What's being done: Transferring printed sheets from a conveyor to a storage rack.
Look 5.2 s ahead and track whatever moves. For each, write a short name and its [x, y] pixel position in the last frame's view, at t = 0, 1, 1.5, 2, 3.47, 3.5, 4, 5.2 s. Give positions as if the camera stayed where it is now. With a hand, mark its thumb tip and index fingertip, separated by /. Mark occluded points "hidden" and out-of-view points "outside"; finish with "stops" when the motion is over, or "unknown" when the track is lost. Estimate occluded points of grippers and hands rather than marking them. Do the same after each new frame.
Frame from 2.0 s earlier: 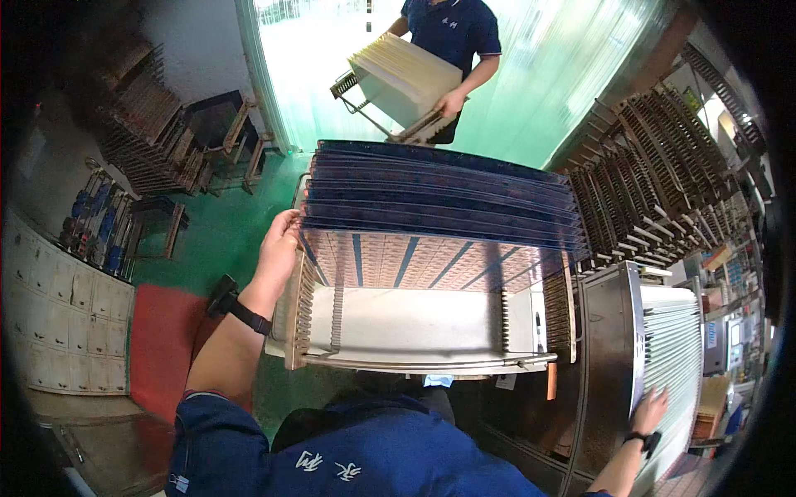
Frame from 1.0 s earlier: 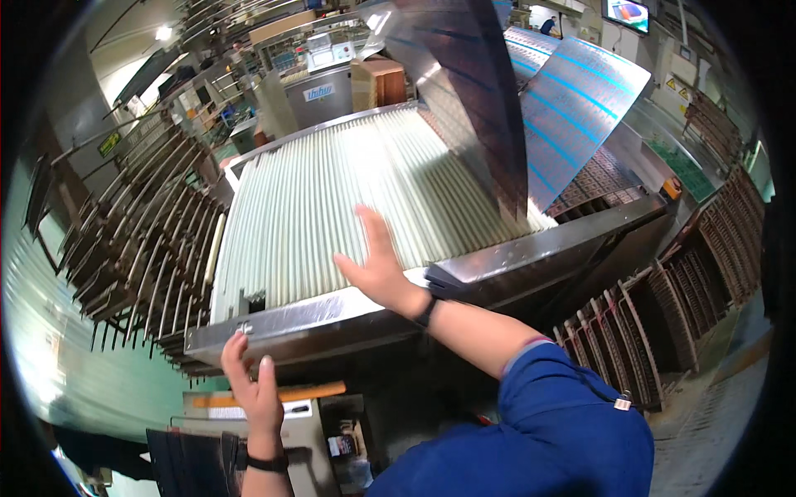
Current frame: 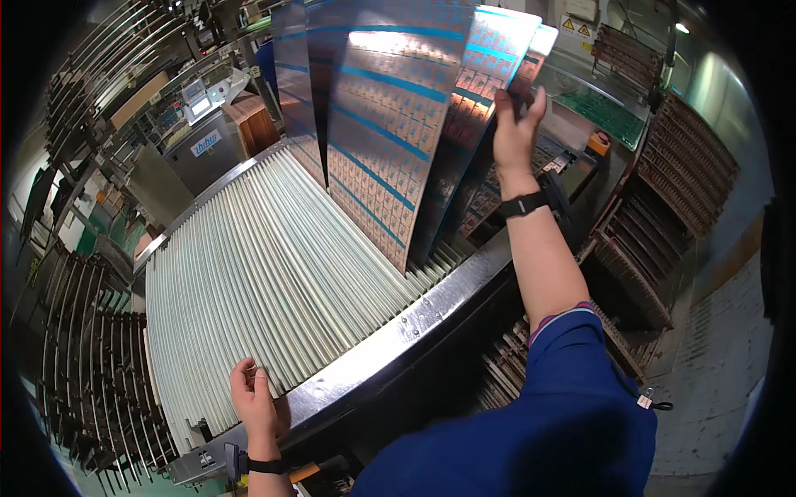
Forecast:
bunch of copper sheets with blue stripes and fine print: [404, 130] [335, 147] [364, 128] [141, 343] hidden hidden outside outside
left hand: [258, 372]/[250, 360] [266, 375]/[256, 365] [268, 367]/[261, 358] [191, 475]/[189, 456] unknown
right hand: [496, 95]/[540, 91] [345, 72]/[369, 32] outside unknown

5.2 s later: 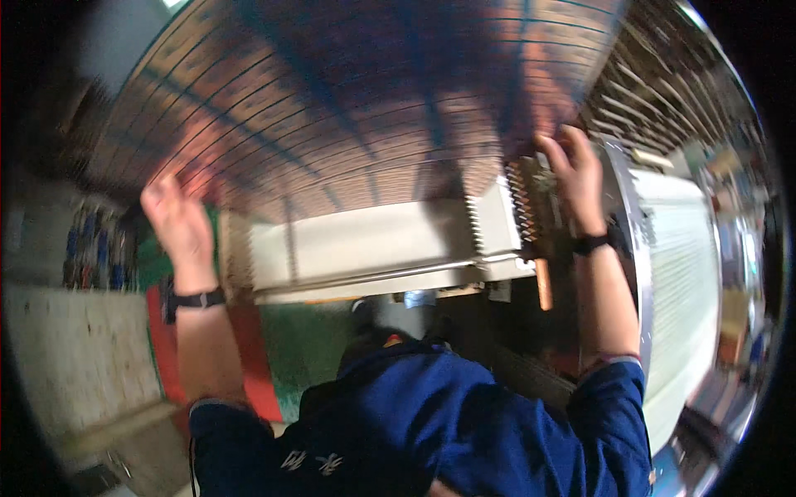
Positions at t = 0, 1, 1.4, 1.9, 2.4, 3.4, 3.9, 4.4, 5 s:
bunch of copper sheets with blue stripes and fine print: [361, 106] [364, 114] [369, 106] [375, 118] [404, 183] stops
left hand: [167, 178]/[166, 170] [169, 180]/[165, 177] [174, 180]/[168, 177] [174, 195]/[156, 184] [167, 109]/[155, 58] [384, 178]/[376, 111] [368, 183]/[378, 121] [372, 171]/[385, 114] [475, 210]/[501, 157]
right hand: [543, 141]/[550, 135] [540, 154]/[549, 150] [539, 163]/[550, 153] [529, 166]/[535, 164] [499, 46]/[530, 8] [462, 273]/[463, 266] [454, 261]/[452, 258] [457, 253]/[457, 253] [473, 263]/[476, 257]

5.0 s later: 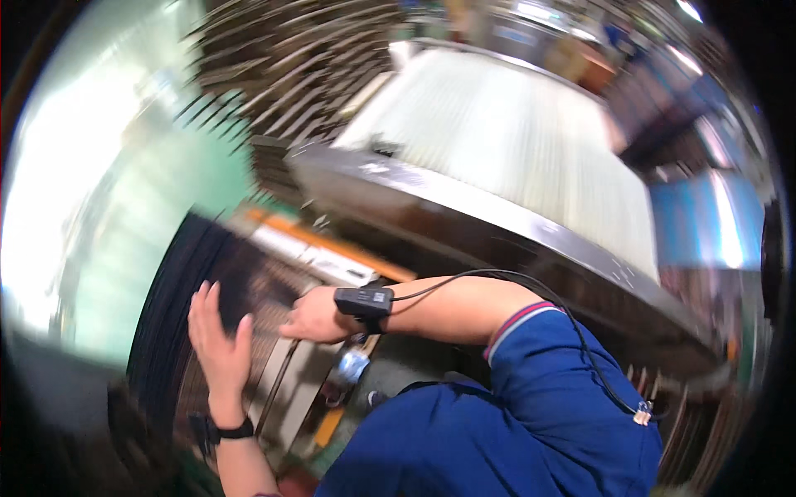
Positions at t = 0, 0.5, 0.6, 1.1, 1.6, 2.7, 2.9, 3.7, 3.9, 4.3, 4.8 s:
bunch of copper sheets with blue stripes and dark pads: [705, 221] [705, 221] [705, 221] [708, 224] [696, 187] [515, 106] [496, 110] [172, 364] [157, 368] [159, 351] [175, 354]
left hand: [243, 320]/[213, 286] [442, 212]/[443, 176] [479, 196]/[478, 167] [485, 187]/[484, 169] [492, 191]/[491, 174] [394, 142]/[397, 125] [367, 139]/[358, 120] [133, 486]/[116, 480] [141, 476]/[124, 470] [137, 478]/[129, 473] [124, 478]/[119, 477]
right hand: [297, 336]/[300, 328] [714, 292]/[715, 295] [710, 292]/[708, 294] [733, 269]/[726, 260] [715, 188]/[718, 191] [709, 153]/[711, 140] [660, 156]/[652, 142] [373, 81]/[353, 45] [254, 159]/[246, 147] [227, 202]/[224, 186] [237, 227]/[238, 221]

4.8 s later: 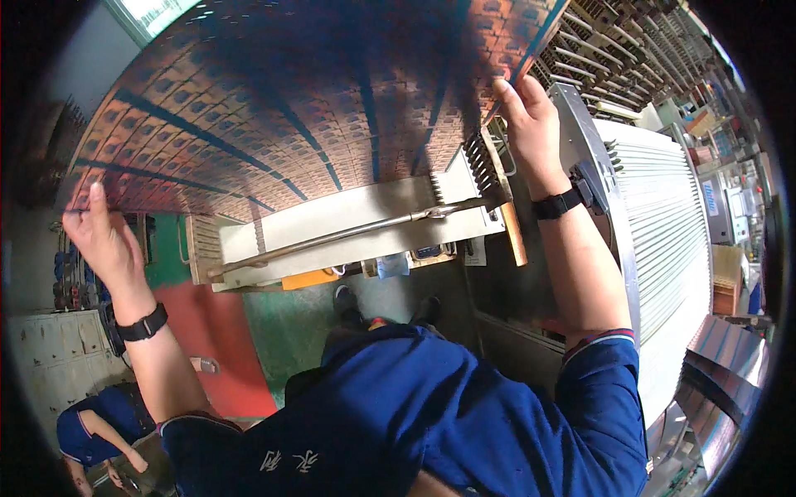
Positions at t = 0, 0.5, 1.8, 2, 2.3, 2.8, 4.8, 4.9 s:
bunch of copper sheets with blue stripes and dark pads: [317, 106] [297, 114] [364, 154] stops
left hand: [91, 188]/[86, 182] [107, 185]/[93, 182] [92, 157]/[68, 135] [212, 119]/[196, 56] [283, 158]/[280, 92] [299, 193]/[299, 132] [449, 239]/[451, 200] [474, 228]/[478, 186]
right hand: [497, 83]/[494, 79] [536, 100]/[544, 93] [456, 272]/[456, 264] [439, 279]/[436, 266] [427, 269]/[422, 261] [447, 291]/[445, 279] unknown

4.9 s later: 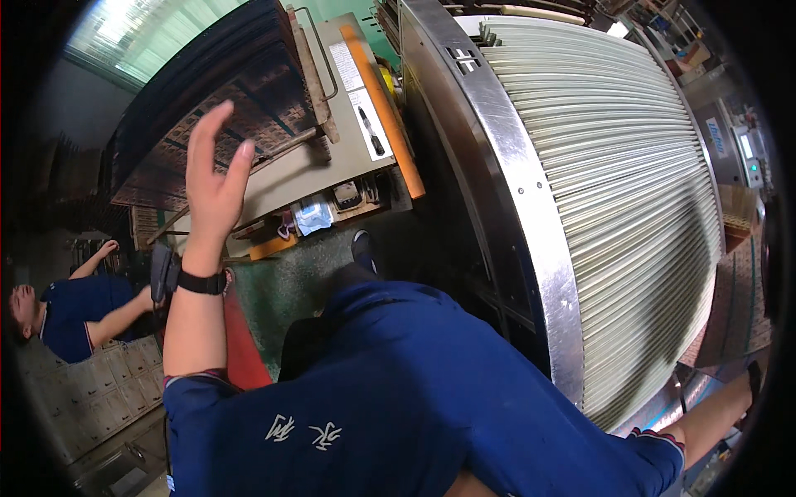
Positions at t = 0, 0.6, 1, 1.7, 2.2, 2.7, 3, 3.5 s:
bunch of copper sheets with blue stripes and rectangular print: hidden [593, 124] [588, 105] [568, 110] [402, 128] [286, 109] [208, 102] [153, 116]
left hand: [248, 144]/[233, 108] [405, 49]/outside [434, 42]/[428, 2] [382, 4]/[382, 4] [117, 141]/[127, 131] [99, 192]/[108, 193] [84, 196]/[93, 191] [73, 225]/[80, 219]

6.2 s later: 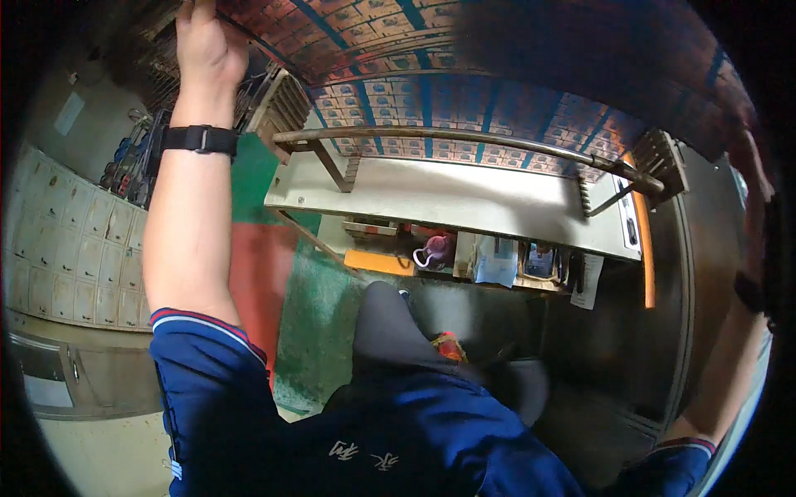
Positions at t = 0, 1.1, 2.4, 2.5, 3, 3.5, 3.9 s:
bunch of copper sheets with blue stripes and rectangular print: [498, 43] [487, 24] [473, 13] [475, 12] [483, 14] [473, 15] [461, 41]
left hand: outside outside outside outside outside outside/[208, 1] outside/[232, 1]

